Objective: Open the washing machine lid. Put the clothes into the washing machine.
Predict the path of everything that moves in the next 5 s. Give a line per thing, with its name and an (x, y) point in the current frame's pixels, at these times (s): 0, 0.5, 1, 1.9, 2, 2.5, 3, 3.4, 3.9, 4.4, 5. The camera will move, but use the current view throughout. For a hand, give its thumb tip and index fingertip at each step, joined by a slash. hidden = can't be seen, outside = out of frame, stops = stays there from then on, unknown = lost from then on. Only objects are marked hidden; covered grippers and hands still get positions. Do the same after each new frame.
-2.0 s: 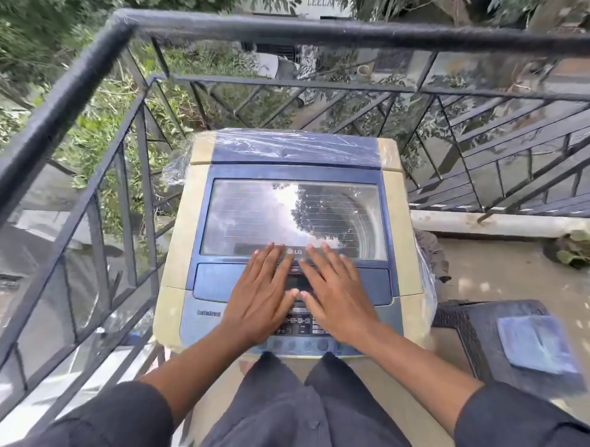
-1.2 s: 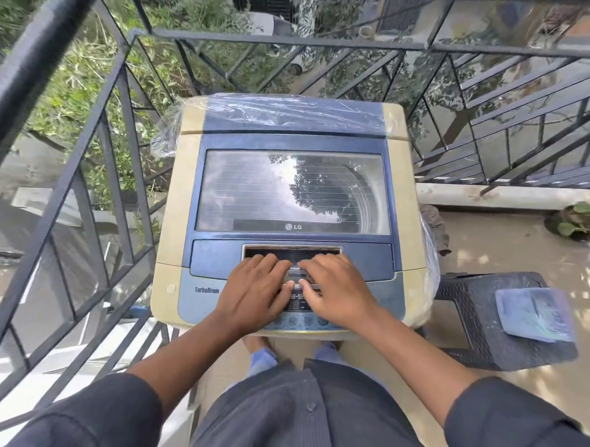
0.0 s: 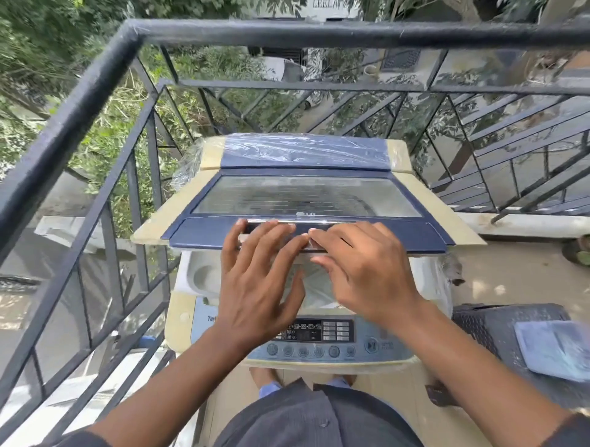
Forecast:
blue and cream washing machine lid with glass window: (304, 201) (307, 174) (310, 133) (312, 107) (312, 107) (312, 108) (312, 111) (303, 114) stops
left hand: (295, 267)/(297, 230) (304, 226)/(292, 157) (306, 173)/(296, 80) (305, 112)/(305, 21) (306, 108)/(306, 17) (305, 114)/(305, 24) (310, 119)/(305, 27) (314, 138)/(313, 53) (321, 209)/(344, 151) (432, 215)/(449, 175) (465, 241)/(458, 223)
right hand: (318, 251)/(317, 234) (337, 164)/(338, 146) (332, 164)/(351, 107) (338, 101)/(348, 17) (336, 98)/(346, 14) (345, 100)/(348, 20) (346, 103)/(352, 20) (338, 111)/(360, 41) (362, 188)/(390, 144) (459, 213)/(484, 187) (457, 270)/(462, 260)

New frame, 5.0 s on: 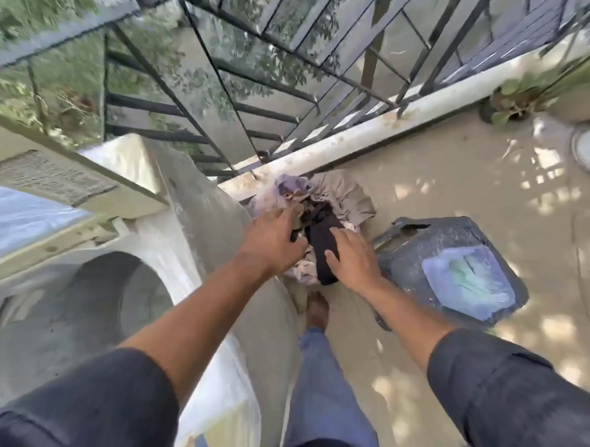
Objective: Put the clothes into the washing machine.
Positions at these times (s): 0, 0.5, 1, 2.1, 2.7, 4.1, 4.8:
brown shorts with elastic waistband: (305, 208) (305, 208) (297, 214) (291, 198) (256, 184) (150, 315) (150, 315)
left hand: (302, 239)/(296, 207) (303, 222)/(292, 223) (294, 233)/(283, 231) (237, 203)/(253, 192) (46, 208)/(98, 178) outside (70, 346)/(86, 319)
right hand: (328, 252)/(335, 231) (301, 220)/(304, 208) (301, 213)/(299, 214) (339, 190)/(331, 183) (337, 183)/(288, 196) (14, 386)/(46, 349) (125, 306)/(115, 296)

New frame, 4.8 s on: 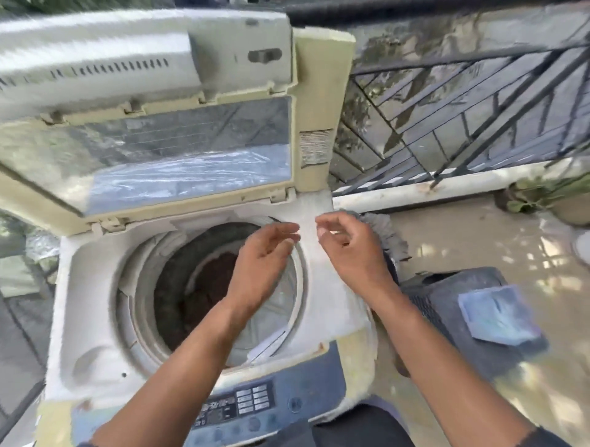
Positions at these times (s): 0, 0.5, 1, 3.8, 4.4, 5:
dark purple-black garment: (379, 273) (379, 273) (370, 251) (424, 223) (437, 189) (405, 208)
left hand: (288, 245)/(300, 231) (392, 231)/(393, 224) (385, 252)/(384, 252) (439, 245)/(416, 176) (431, 181)/(437, 152) (380, 177)/(363, 176)
right hand: (324, 229)/(319, 222) (405, 256)/(403, 250) (372, 269)/(381, 271) (429, 226)/(418, 208) (425, 275)/(417, 235) (452, 208)/(423, 197)

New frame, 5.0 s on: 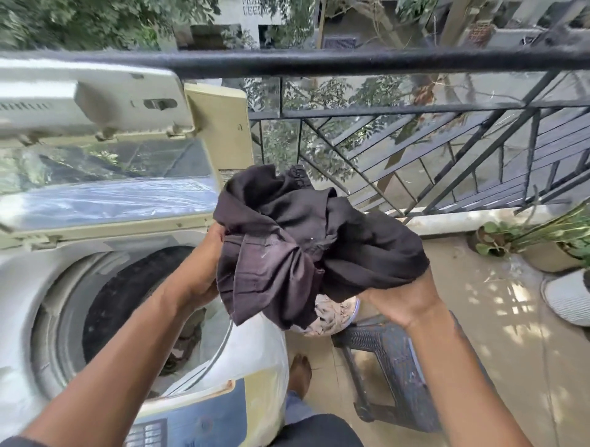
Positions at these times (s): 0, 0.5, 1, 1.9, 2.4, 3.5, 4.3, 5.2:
dark purple-black garment: (309, 249) (60, 304) (79, 311) (251, 310) stops
large beige cloth: hidden (313, 276) (313, 276) (313, 276) (313, 276) (329, 279) (329, 274) (350, 252)
left hand: (266, 220)/(264, 216) (145, 314)/(126, 269) (135, 328)/(128, 277) (164, 318)/(183, 300) (284, 274)/(296, 266) (311, 302)/(308, 299) (312, 305)/(305, 303) (335, 279)/(322, 278)
right hand: (363, 251)/(339, 239) (164, 306)/(165, 243) (171, 308)/(153, 276) (188, 305)/(187, 292) (319, 282)/(317, 276) (330, 310)/(326, 311) (330, 304)/(329, 310) (355, 265)/(347, 259)

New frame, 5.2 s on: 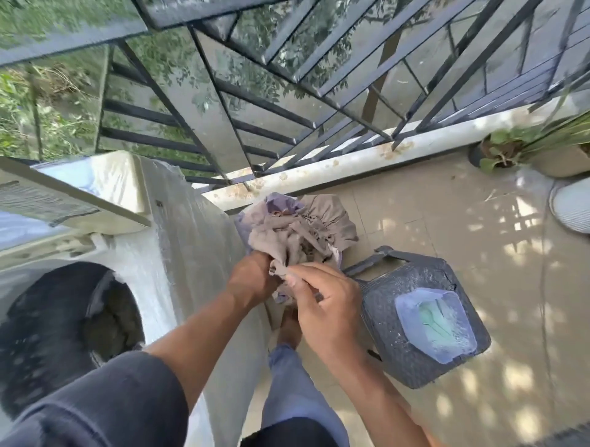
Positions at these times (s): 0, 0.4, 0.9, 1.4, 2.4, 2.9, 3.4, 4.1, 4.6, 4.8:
large beige cloth: (300, 238) (288, 258) (254, 274) (203, 295) (236, 316) (240, 288) (239, 306) (244, 294) (247, 289) (252, 279)
left hand: (287, 272)/(275, 265) (241, 292)/(246, 291) (122, 355)/(137, 377) (50, 348)/(36, 318) (202, 282)/(209, 282) (158, 346)/(181, 342) (190, 300)/(180, 246) (175, 279)/(200, 278) (164, 246)/(183, 241) (178, 240)/(185, 213)
right hand: (296, 273)/(285, 266) (288, 321)/(274, 322) (290, 312)/(283, 266) (325, 270)/(304, 251) (304, 283)/(285, 240) (302, 245)/(293, 240) (292, 261)/(266, 258) (274, 281)/(262, 249) (323, 227)/(310, 235) (302, 190)/(282, 194)

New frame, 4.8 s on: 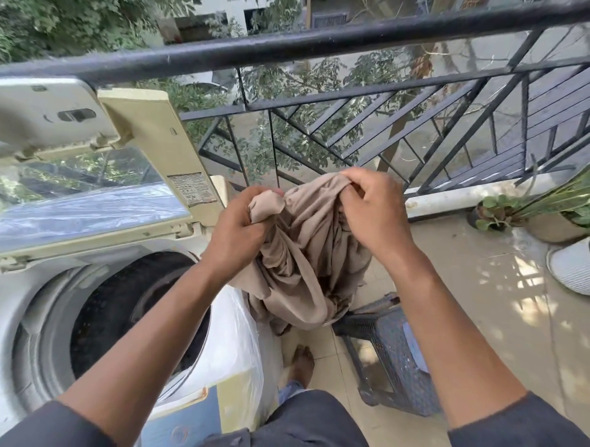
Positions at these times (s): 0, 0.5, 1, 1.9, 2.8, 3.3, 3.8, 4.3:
large beige cloth: (304, 251) (299, 265) (302, 278) (293, 251) (271, 223) (295, 240) (300, 250) (288, 229)
left hand: (271, 213)/(280, 196) (280, 235)/(289, 215) (311, 258)/(305, 224) (277, 204)/(263, 216) (239, 155)/(235, 138) (254, 176)/(256, 184) (290, 218)/(285, 193) (279, 193)/(276, 186)
right hand: (346, 185)/(334, 189) (339, 225)/(329, 223) (318, 223)/(310, 225) (377, 230)/(369, 230) (340, 258)/(336, 249) (366, 179)/(349, 164) (306, 216)/(287, 185) (334, 275)/(326, 268)

